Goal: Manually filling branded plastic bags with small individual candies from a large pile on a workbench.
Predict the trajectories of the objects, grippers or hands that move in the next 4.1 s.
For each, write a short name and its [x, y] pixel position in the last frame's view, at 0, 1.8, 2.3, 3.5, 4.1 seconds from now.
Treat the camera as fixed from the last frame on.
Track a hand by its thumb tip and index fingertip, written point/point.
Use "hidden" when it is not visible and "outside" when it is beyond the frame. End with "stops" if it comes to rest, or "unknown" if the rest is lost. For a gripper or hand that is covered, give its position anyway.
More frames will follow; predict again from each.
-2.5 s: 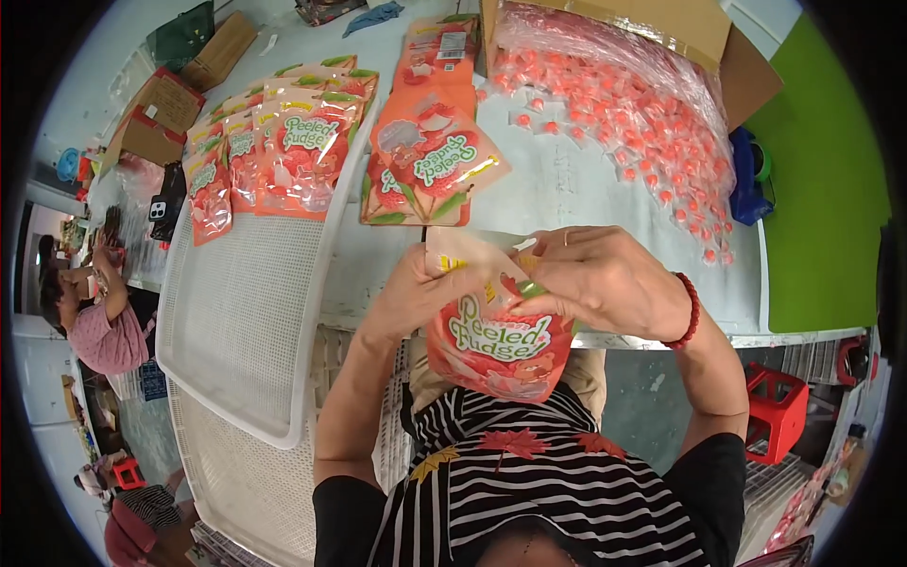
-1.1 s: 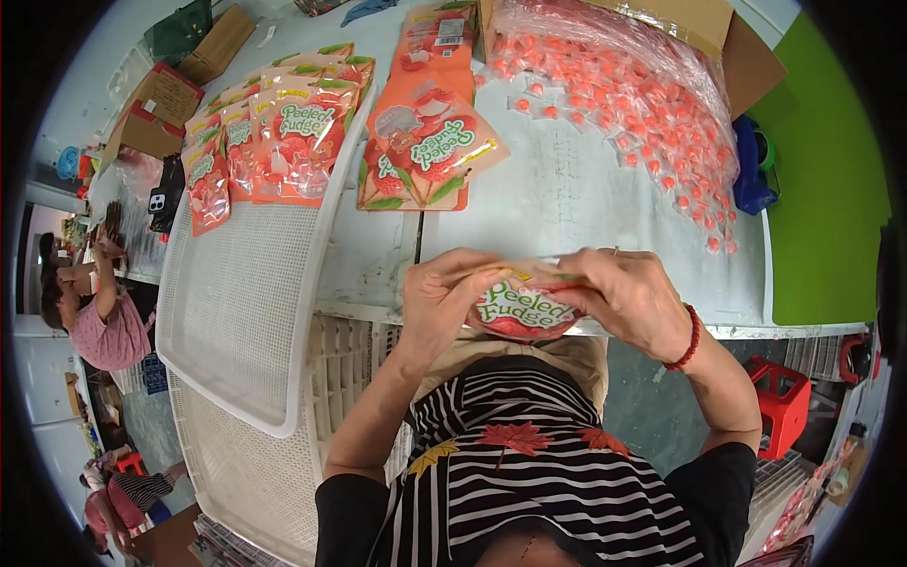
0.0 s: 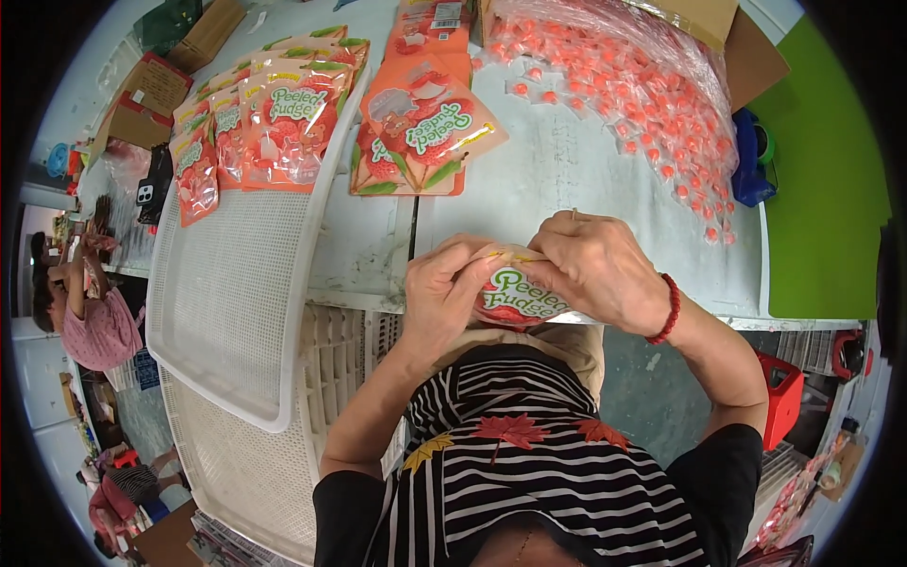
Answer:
orange Peeled Fudge pouch: [513, 288] [506, 207] [278, 135] [298, 134] [298, 134]
left hand: [492, 256]/[499, 253] [445, 182]/[446, 171] [286, 171]/[269, 151] [243, 135]/[219, 130] [464, 175]/[456, 146]
right hand: [529, 274]/[545, 256] [573, 233]/[582, 220] [299, 188]/[282, 162] [472, 286]/[467, 275] [509, 283]/[504, 277]

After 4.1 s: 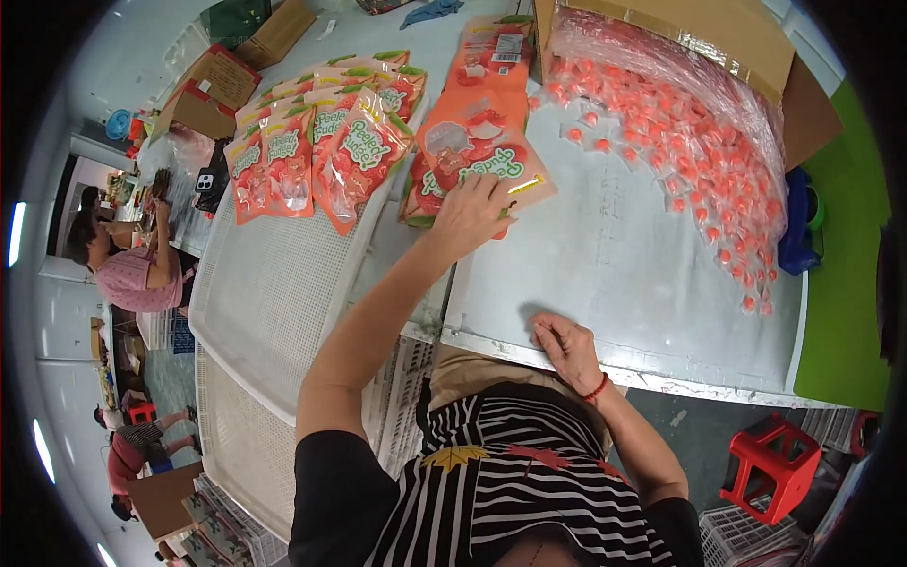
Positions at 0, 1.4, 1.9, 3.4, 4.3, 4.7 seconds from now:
orange Peeled Fudge pouch: [478, 153] [507, 202] [512, 186] [574, 261] [473, 295] [467, 294]
bunch of wrapped red candies: hidden hidden hidden hidden [636, 139] [607, 217]
left hand: [510, 217]/[504, 188] [544, 233]/[528, 217] [570, 229]/[564, 190] [616, 295]/[644, 248] [495, 317]/[462, 250] [486, 309]/[452, 244]
right hand: [538, 330]/[534, 322] [570, 224]/[561, 231] [572, 235]/[585, 225] [625, 259]/[618, 220] [603, 148]/[624, 125] [601, 237]/[610, 207]

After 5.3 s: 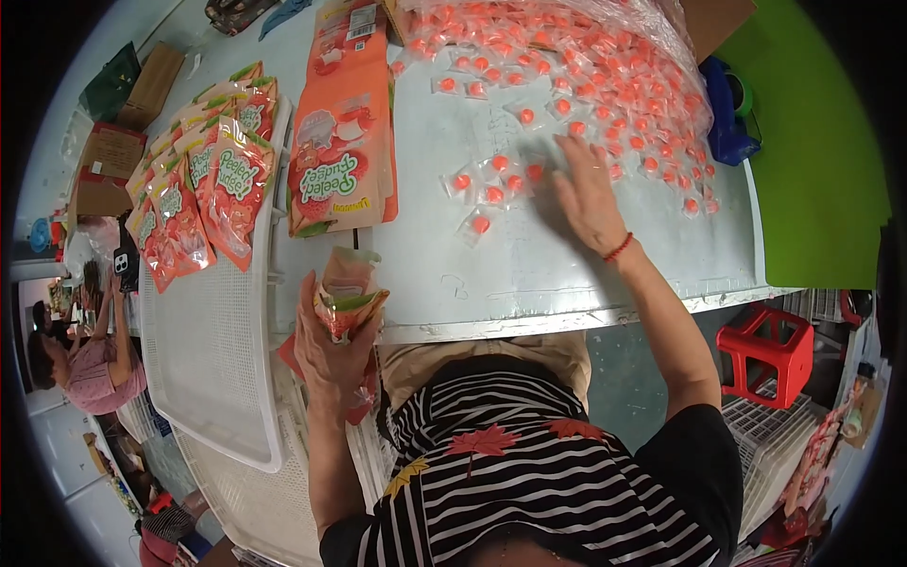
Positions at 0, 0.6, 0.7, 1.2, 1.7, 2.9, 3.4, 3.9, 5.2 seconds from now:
orange Peeled Fudge pouch: [340, 323] [334, 327] [334, 321] [328, 321] [336, 311] [336, 317] [333, 313] [335, 313] [325, 307]
bunch of wrapped red candies: [495, 189] [483, 193] [474, 187] [423, 226] stops
bunch of wrapped red candies: hidden hidden hidden [583, 145] [568, 166] [558, 162] [559, 171] [484, 206] [466, 219]
left hand: [376, 316]/[312, 272] [365, 317]/[301, 279] [367, 314]/[301, 275] [358, 317]/[294, 278] [363, 311]/[305, 267] [365, 314]/[303, 273] [360, 311]/[298, 273] [365, 309]/[302, 272] [355, 307]/[291, 276]
right hand: [554, 181]/[553, 146] [481, 199]/[490, 152] [455, 216]/[460, 170] [533, 156]/[549, 121] [636, 117]/[609, 109] [536, 178]/[533, 147] [636, 131]/[612, 123] [468, 218]/[462, 193] [487, 133]/[485, 109]

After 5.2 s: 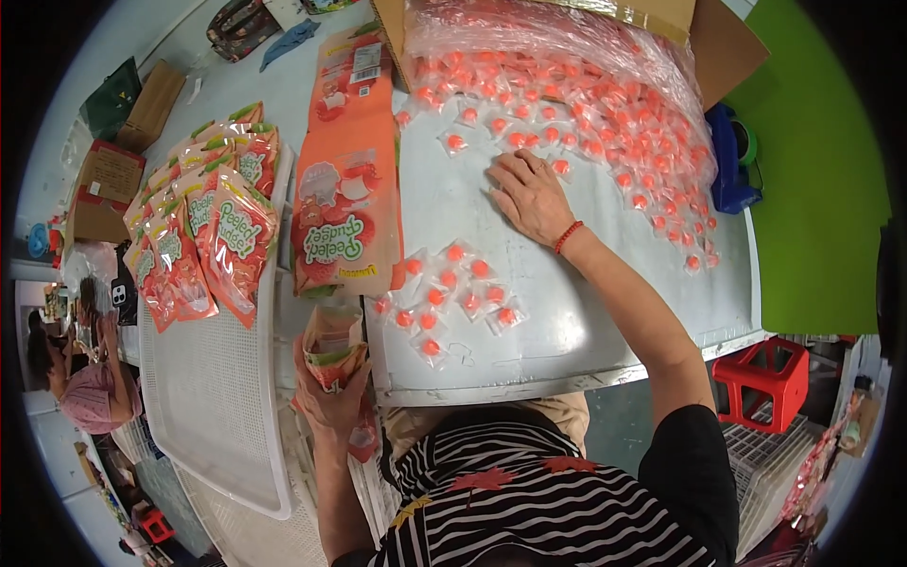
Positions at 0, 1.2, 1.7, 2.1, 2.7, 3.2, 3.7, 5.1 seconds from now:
orange Peeled Fudge pouch: [335, 369] [324, 375] [326, 376] [347, 379] [395, 343] [401, 327] [391, 331] [370, 341]
bunch of wrapped red candies: [418, 302] [418, 302] [418, 302] [418, 302] hidden hidden hidden [437, 257]
bunch of wrapped red candies: [479, 286] [479, 286] [479, 286] [479, 286] [479, 286] [479, 286] [479, 286] [464, 271]
bunch of wrapped red candies: [524, 160] [532, 193] [519, 179] [508, 209] [515, 191] [435, 260] hidden hidden
left hand: [363, 368]/[300, 337] [354, 371]/[287, 343] [355, 369]/[290, 345] [380, 375]/[314, 339] [443, 337]/[374, 291] [449, 324]/[383, 281] [433, 333]/[347, 296] [420, 339]/[347, 298]
right hand: [496, 193]/[495, 168] [602, 177]/[603, 163] [502, 207]/[501, 169] [498, 233]/[496, 192] [489, 190]/[499, 197] [420, 253]/[423, 255] [416, 282]/[415, 267] [454, 275]/[463, 264]

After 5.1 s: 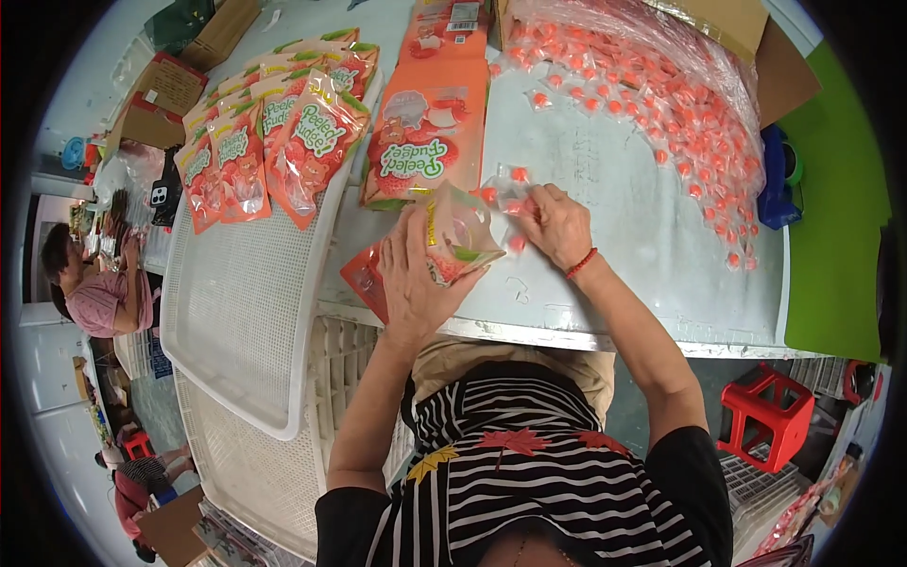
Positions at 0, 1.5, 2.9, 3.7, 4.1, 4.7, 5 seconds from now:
orange Peeled Fudge pouch: [432, 255] [487, 344] [439, 282] [474, 221] [492, 245] [479, 268] [473, 270]
left hand: [479, 266]/[422, 205] [512, 376]/[482, 315] [485, 311]/[407, 246] [524, 240]/[451, 178] [515, 254]/[432, 157] [467, 223]/[489, 219] [425, 224]/[455, 224]
right hand: [519, 215]/[531, 206] [466, 203]/[460, 196] [514, 199]/[520, 182] [502, 155]/[499, 176] [496, 251]/[505, 228] [513, 312]/[530, 286] [517, 258]/[521, 233]

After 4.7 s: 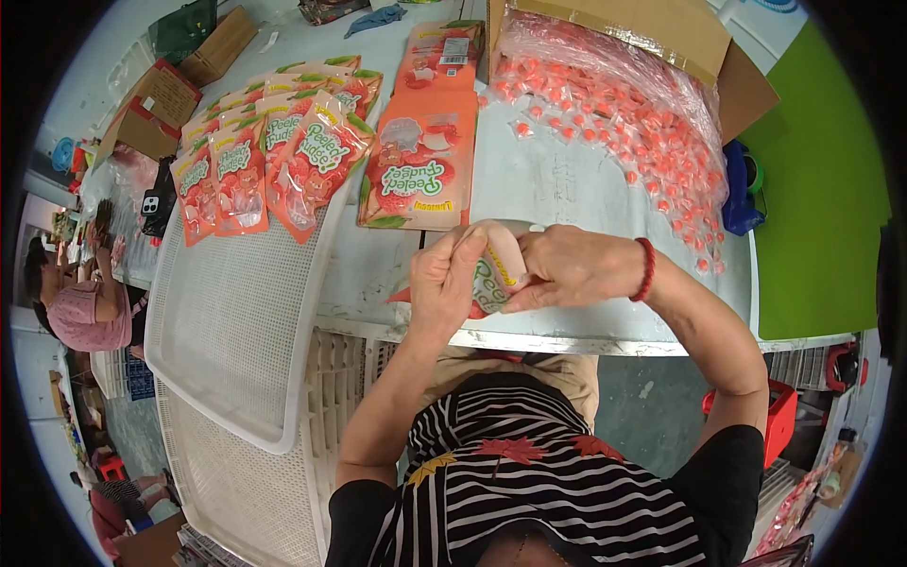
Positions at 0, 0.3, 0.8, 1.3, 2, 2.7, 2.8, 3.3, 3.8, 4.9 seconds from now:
orange Peeled Fudge pouch: [317, 163] [317, 163] [317, 163] [317, 163] [317, 163] [317, 163] [317, 163] [317, 163] [344, 160] [340, 125]
orange Peeled Fudge pouch: [479, 272] [477, 270] [496, 287] [501, 285] [488, 286] [448, 265] [409, 247] [231, 220] [280, 170] [284, 157]
left hand: [469, 231]/[486, 230] [434, 231]/[458, 233] [443, 233]/[456, 230] [467, 247]/[475, 259] [445, 247]/[456, 253] [396, 213]/[409, 224] [351, 201]/[368, 216] [303, 239]/[197, 226] [313, 212]/[255, 202] [355, 169]/[270, 184]
right hand: [512, 309]/[523, 289] [517, 257]/[520, 234] [524, 265]/[540, 245] [497, 269]/[520, 254] [512, 278]/[532, 264] [522, 269]/[545, 256] [484, 256]/[501, 239] [236, 194]/[261, 190] [368, 136]/[400, 117] [348, 99]/[367, 102]

